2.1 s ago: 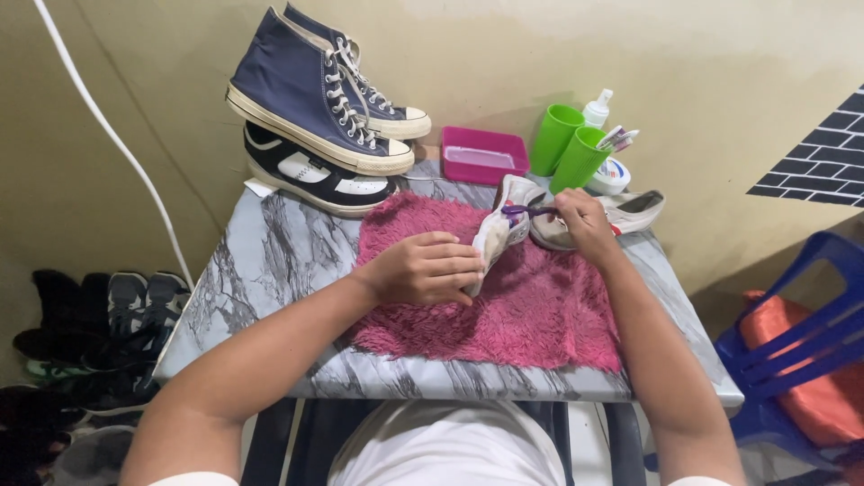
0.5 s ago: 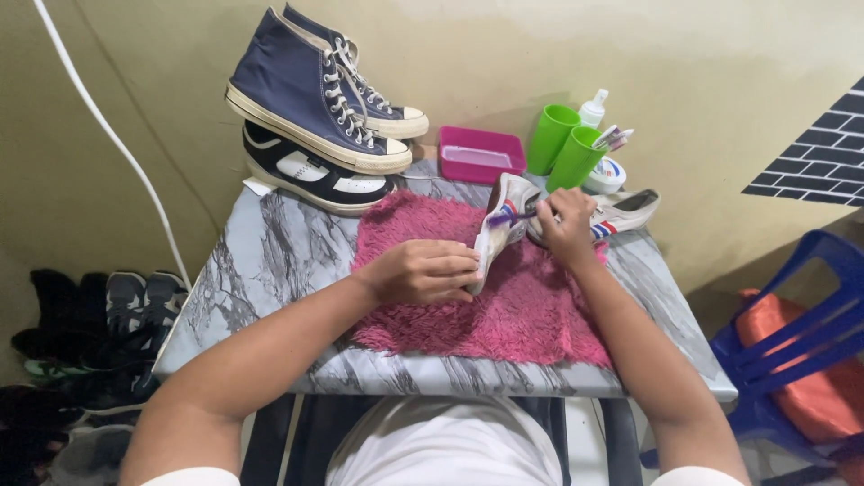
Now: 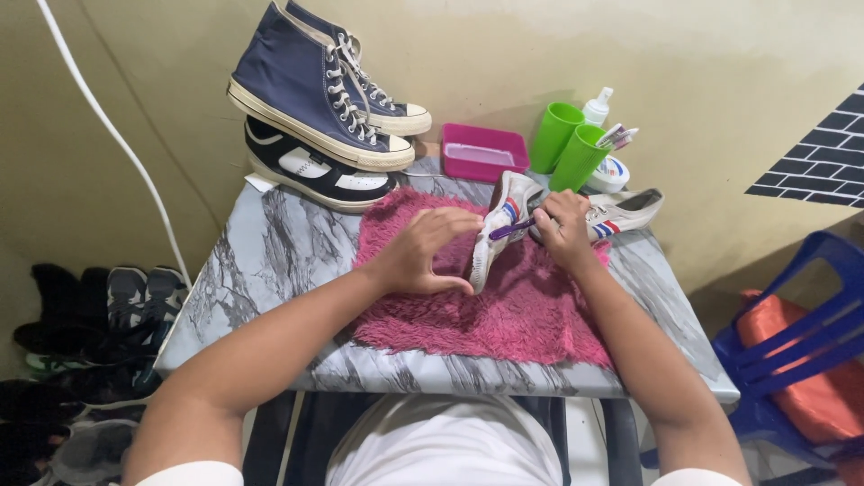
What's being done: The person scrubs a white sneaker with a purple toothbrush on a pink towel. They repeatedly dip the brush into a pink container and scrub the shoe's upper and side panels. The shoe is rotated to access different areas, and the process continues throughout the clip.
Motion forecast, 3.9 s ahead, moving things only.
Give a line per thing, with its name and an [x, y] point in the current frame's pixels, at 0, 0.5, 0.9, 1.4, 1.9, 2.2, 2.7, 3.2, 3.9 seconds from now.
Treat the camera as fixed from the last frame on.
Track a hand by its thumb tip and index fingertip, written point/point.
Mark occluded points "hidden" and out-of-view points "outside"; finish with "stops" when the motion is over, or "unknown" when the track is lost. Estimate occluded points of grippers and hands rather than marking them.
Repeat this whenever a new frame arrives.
purple toothbrush: [524, 224] [529, 220] [528, 216] [527, 221] [502, 251] [510, 245] [497, 253] [516, 226] [498, 253]
right hand: [535, 211]/[542, 222] [549, 203]/[558, 214] [547, 203]/[556, 213] [543, 207]/[550, 216] [533, 231]/[551, 235] [551, 223]/[561, 226] [529, 232]/[541, 234] [557, 208]/[563, 214] [532, 231]/[544, 237]

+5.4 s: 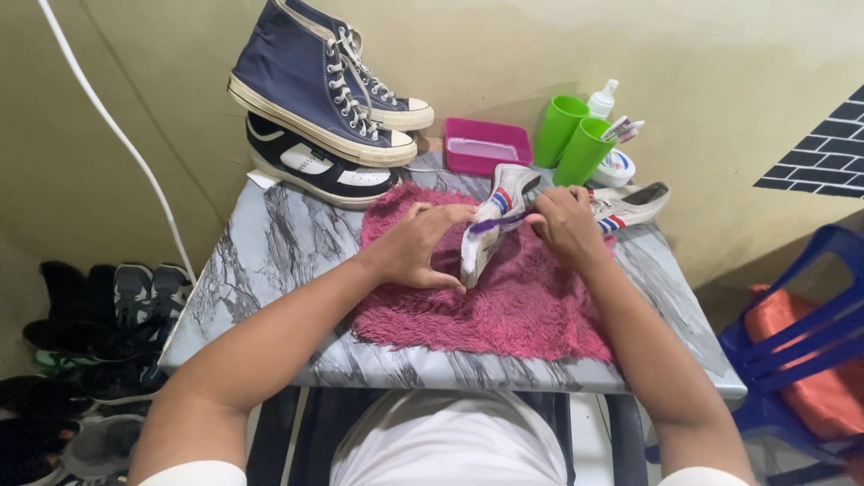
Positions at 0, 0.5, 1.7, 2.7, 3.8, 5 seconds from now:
purple toothbrush: [508, 220] [515, 234] [521, 239] [513, 248] [525, 217] [519, 227]
right hand: [523, 223]/[541, 213] [531, 239]/[519, 232] [539, 248]/[535, 254] [531, 256]/[530, 264] [543, 224]/[536, 234] [529, 231]/[520, 235]

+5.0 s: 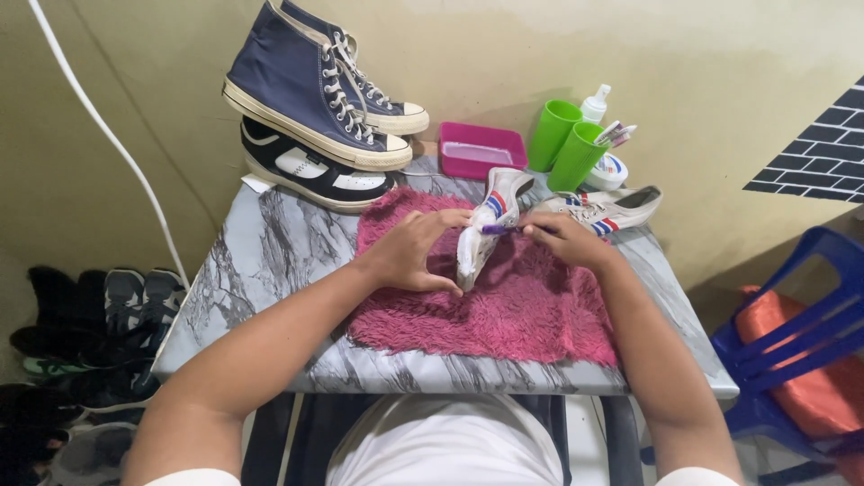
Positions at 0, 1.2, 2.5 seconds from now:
purple toothbrush: [514, 229] [514, 150] [515, 158]
left hand: [463, 301]/[472, 225] [466, 302]/[476, 228] [464, 281]/[473, 229]
right hand: [524, 234]/[516, 237] [528, 150]/[524, 153] [534, 185]/[531, 174]

